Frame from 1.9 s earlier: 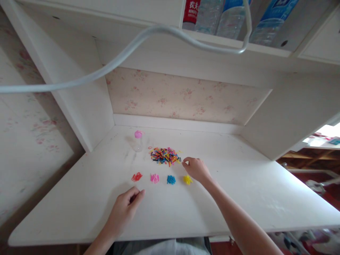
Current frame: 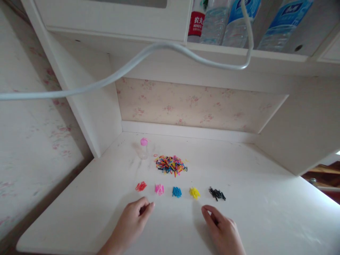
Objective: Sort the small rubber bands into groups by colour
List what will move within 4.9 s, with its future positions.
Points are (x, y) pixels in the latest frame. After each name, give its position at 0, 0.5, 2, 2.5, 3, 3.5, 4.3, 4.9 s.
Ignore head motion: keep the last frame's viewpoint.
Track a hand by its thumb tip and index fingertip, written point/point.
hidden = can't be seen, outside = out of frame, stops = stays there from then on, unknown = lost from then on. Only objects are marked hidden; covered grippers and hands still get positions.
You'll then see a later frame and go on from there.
black rubber band: (186, 169) (186, 169) (186, 169) (186, 169) (186, 169) (185, 166) (214, 181) (212, 183)
left hand: (153, 203)/(146, 215) (164, 174)/(163, 175) (196, 183)/(193, 186) (165, 204)/(154, 218) (157, 207)/(144, 220) (157, 206)/(145, 218) (158, 208)/(147, 221) (169, 195)/(160, 206)
right hand: (204, 208)/(201, 211) (201, 214)/(198, 214) (203, 217)/(198, 216) (201, 216)/(196, 216) (201, 183)/(198, 186) (187, 169)/(186, 168) (216, 180)/(214, 183) (235, 196)/(231, 195)

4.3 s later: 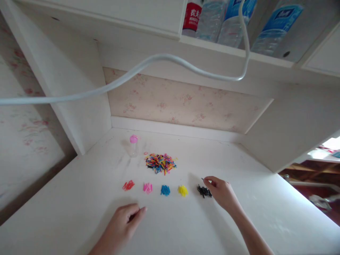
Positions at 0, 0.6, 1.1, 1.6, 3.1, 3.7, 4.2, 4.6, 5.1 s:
black rubber band: (203, 179) (201, 182) (201, 182) (201, 182) (201, 182) (201, 182) (199, 183) (204, 177) (209, 192)
left hand: (146, 209)/(134, 223) (157, 195)/(148, 206) (159, 175)/(156, 174) (157, 172)/(156, 174) (199, 187)/(198, 189) (180, 175)/(180, 178) (130, 196)/(132, 197) (131, 198)/(133, 200) (132, 201)/(133, 203)
right hand: (205, 179)/(203, 182) (222, 194)/(218, 193) (221, 196)/(217, 196) (221, 196)/(217, 196) (220, 197)/(216, 198) (220, 196)/(216, 197) (201, 180)/(197, 178) (207, 178)/(205, 181) (212, 192)/(211, 194)

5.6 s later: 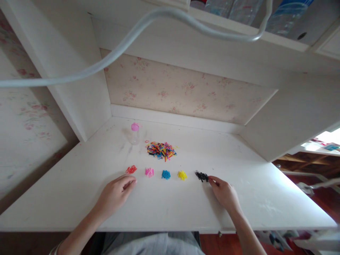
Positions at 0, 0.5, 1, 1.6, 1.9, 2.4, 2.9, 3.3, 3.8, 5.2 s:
red rubber band: hidden hidden hidden hidden (172, 158) (154, 162) (131, 166) hidden hidden hidden
left hand: (135, 183)/(136, 185) (135, 182)/(136, 184) (134, 183)/(137, 185) (134, 185)/(137, 187) (134, 185)/(137, 187) (135, 184)/(137, 187) (134, 184)/(136, 188) (136, 183)/(138, 185) (162, 166)/(160, 166) (131, 174)/(132, 174)
right hand: (211, 180)/(208, 178) (213, 177)/(210, 177) (177, 161)/(175, 159) (172, 156)/(173, 155) (173, 158)/(175, 158) (150, 170)/(148, 170) (139, 165)/(135, 166) (177, 184)/(174, 186) (193, 190)/(188, 190) (191, 191)/(187, 190)

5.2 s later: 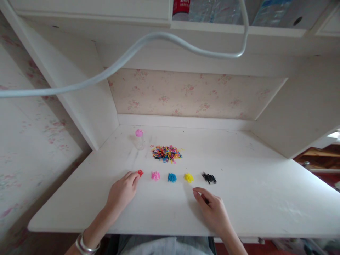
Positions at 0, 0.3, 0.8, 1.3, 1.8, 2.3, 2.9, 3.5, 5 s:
pink rubber band: hidden hidden (174, 163) (176, 161) (159, 175) (156, 174) hidden hidden hidden
left hand: (137, 178)/(139, 178) (136, 180)/(138, 179) (136, 190)/(141, 185) (137, 188)/(142, 177) (137, 188)/(141, 179) (137, 188)/(141, 181) (148, 177)/(149, 177) (159, 156)/(160, 157) (142, 163)/(142, 161)
right hand: (196, 193)/(193, 193) (195, 192)/(192, 193) (177, 164)/(177, 163) (178, 162)/(178, 165) (162, 177)/(164, 182) (159, 177)/(160, 182) (177, 197)/(174, 202) stops

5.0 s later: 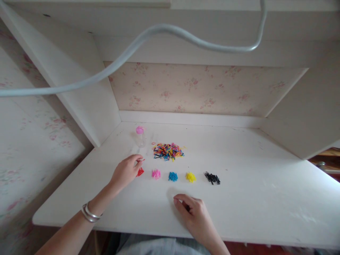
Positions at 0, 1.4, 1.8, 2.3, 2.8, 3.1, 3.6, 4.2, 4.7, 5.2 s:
red rubber band: hidden hidden hidden hidden hidden hidden (168, 145) (134, 172) hidden hidden
left hand: (142, 161)/(143, 159) (149, 148)/(150, 149) (143, 149)/(144, 150) (131, 175)/(133, 174) (130, 176)/(133, 175) (129, 177)/(132, 176) (129, 177)/(132, 177) (127, 176)/(130, 176) (129, 176)/(131, 175) (134, 178)/(135, 176)
right hand: (178, 200)/(174, 205) (177, 201)/(174, 205) (177, 201)/(173, 205) (172, 193)/(168, 197) (163, 153)/(164, 153) (163, 150)/(163, 152) (167, 145)/(168, 144) (138, 173)/(138, 174) (202, 191)/(200, 203) (214, 198)/(221, 213)

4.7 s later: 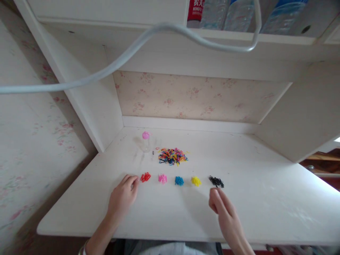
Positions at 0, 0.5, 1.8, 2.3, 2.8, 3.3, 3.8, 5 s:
red rubber band: (157, 149) (157, 149) hidden hidden (148, 165) (143, 176) hidden hidden
left hand: (137, 180)/(138, 180) (142, 182)/(143, 181) (158, 151)/(156, 147) unknown
right hand: (211, 193)/(210, 204) (221, 199)/(228, 215) (215, 198)/(223, 213) (216, 198)/(220, 213) (214, 199)/(219, 214) (211, 198)/(215, 212) (210, 198)/(215, 213) (170, 151)/(170, 153)

